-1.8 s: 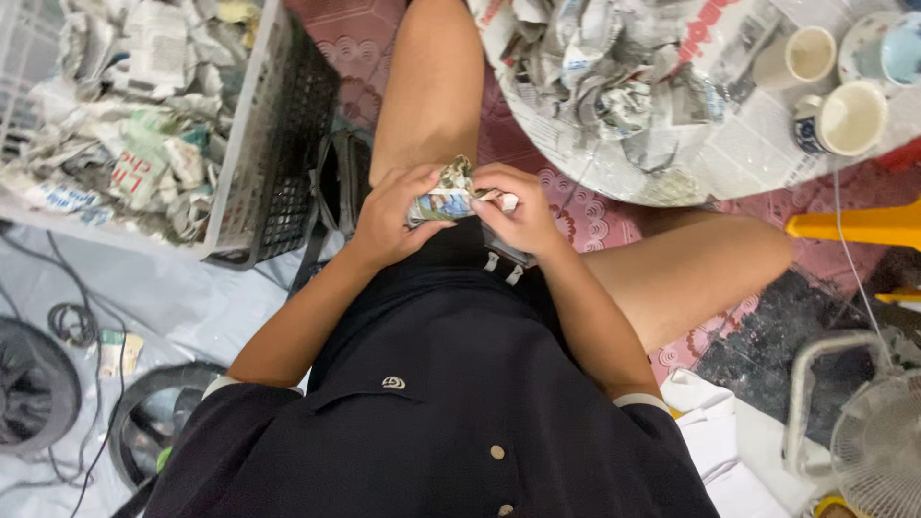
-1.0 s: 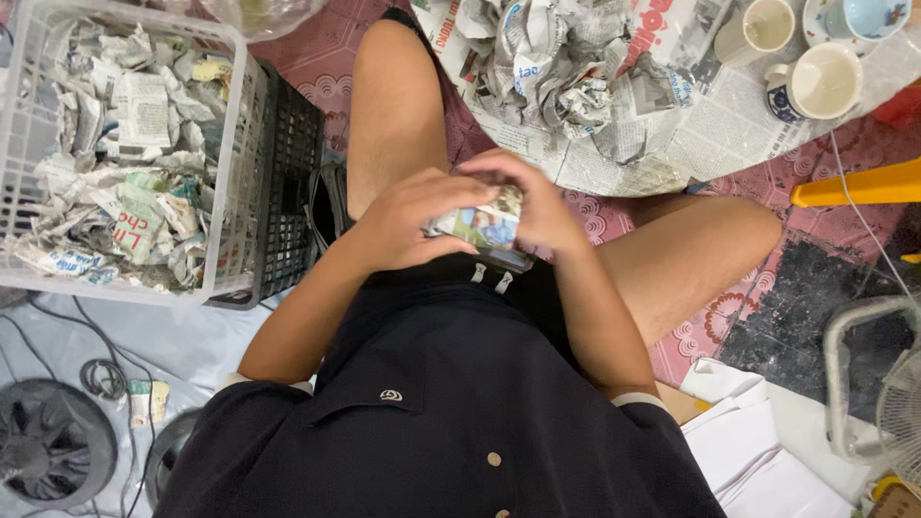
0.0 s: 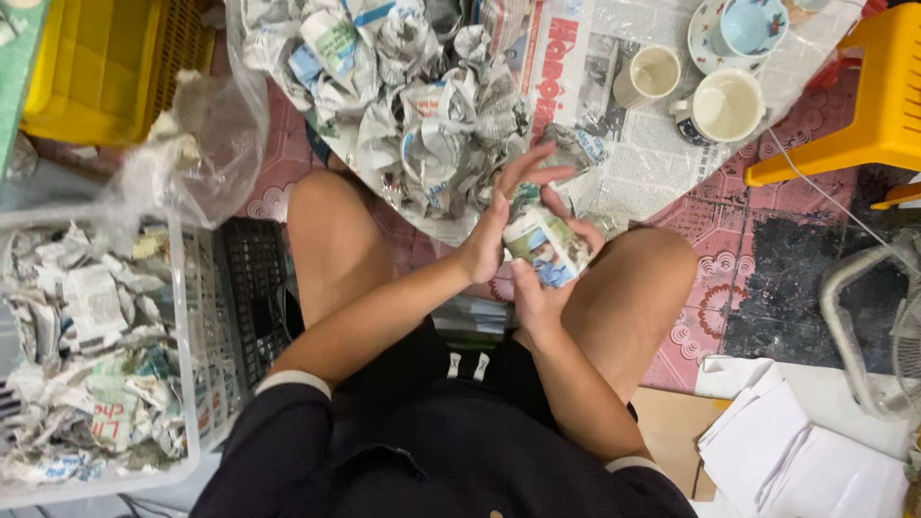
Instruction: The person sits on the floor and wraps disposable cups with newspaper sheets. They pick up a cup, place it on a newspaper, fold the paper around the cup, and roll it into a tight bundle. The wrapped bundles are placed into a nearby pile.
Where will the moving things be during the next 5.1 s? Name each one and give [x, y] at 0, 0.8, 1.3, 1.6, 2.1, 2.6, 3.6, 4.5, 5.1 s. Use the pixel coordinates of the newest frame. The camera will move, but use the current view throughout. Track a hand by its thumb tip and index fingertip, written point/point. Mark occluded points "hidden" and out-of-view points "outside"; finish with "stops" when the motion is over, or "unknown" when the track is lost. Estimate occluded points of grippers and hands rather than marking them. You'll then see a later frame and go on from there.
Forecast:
newspaper-wrapped cup: [547, 245] [550, 32] [513, 41] [522, 37] stops
newspaper sheet with green patch and red lettering: [112, 403] [112, 403] [112, 403] [112, 403] [112, 403] [112, 403] [112, 403] [128, 370] [386, 264]
left hand: [494, 198]/[549, 154] [502, 189]/[478, 138] [516, 201]/[510, 156] [507, 212]/[505, 173] [361, 283]/[357, 270] [173, 342]/[147, 328] [50, 486]/[30, 499] [75, 440]/[83, 414] [315, 305]/[281, 302]
right hand: [519, 263]/[570, 222] [528, 54]/[569, 1] [514, 72]/[522, 22] [538, 56]/[559, 9] [402, 238]/[416, 205] [223, 403]/[206, 389] [237, 410]/[204, 389] [240, 407]/[211, 391] [384, 267]/[385, 253]

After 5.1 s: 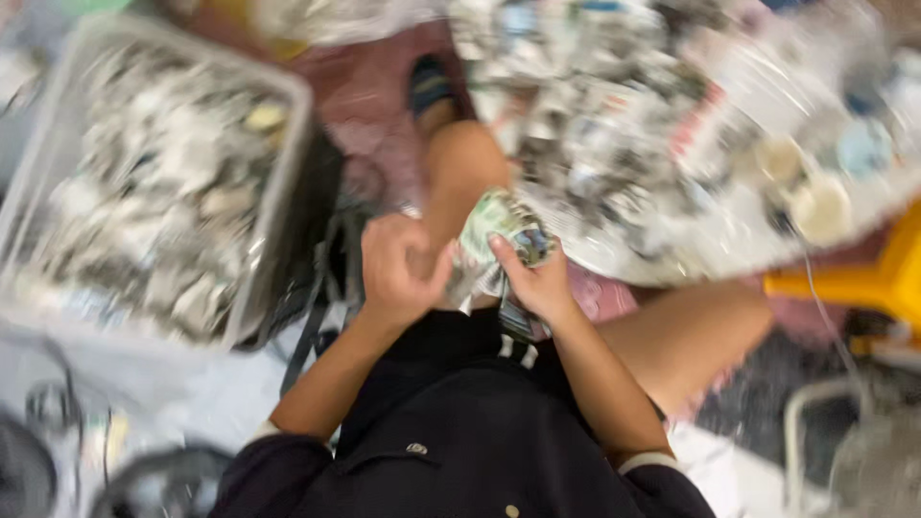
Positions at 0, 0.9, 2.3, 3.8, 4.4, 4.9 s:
newspaper sheet with green patch and red lettering: [492, 245] [582, 256] [589, 254] [519, 291] [637, 279] [644, 262]
left hand: [460, 250]/[435, 238] [580, 285]/[581, 267] [582, 243]/[587, 208] [565, 253]/[562, 237] [668, 223]/[656, 219] [674, 217]/[662, 220]
right hand: [495, 245]/[495, 234] [604, 266]/[598, 262] [671, 259]/[642, 233] [597, 265]/[601, 253] [834, 110]/[837, 96] [816, 122]/[809, 111]

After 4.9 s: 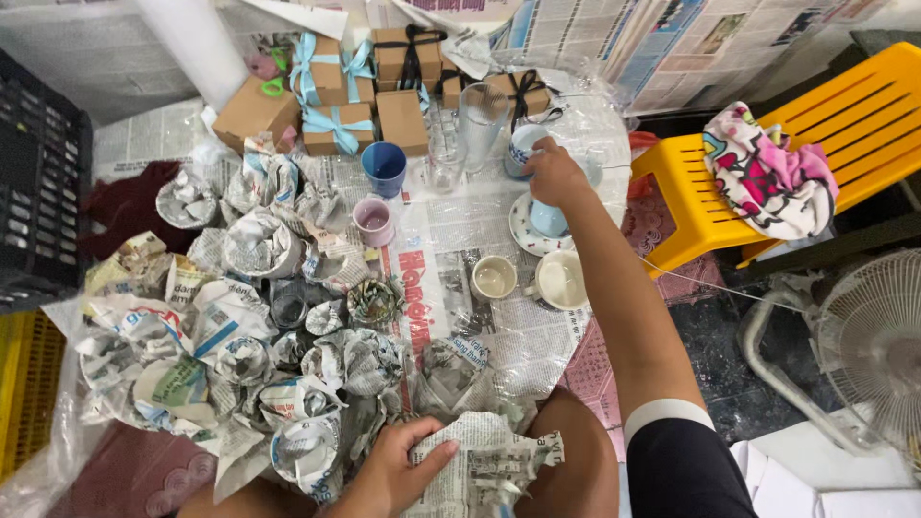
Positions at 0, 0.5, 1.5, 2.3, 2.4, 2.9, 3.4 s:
newspaper sheet with green patch and red lettering: [478, 468] [465, 500] outside outside outside outside outside
blue and white ceramic teacup: [528, 145] [554, 127] outside outside outside outside outside
left hand: [453, 445]/[450, 443] [465, 447]/[464, 442] outside outside outside outside outside
right hand: [537, 179]/[525, 174] [555, 150]/[551, 140] outside outside outside outside outside

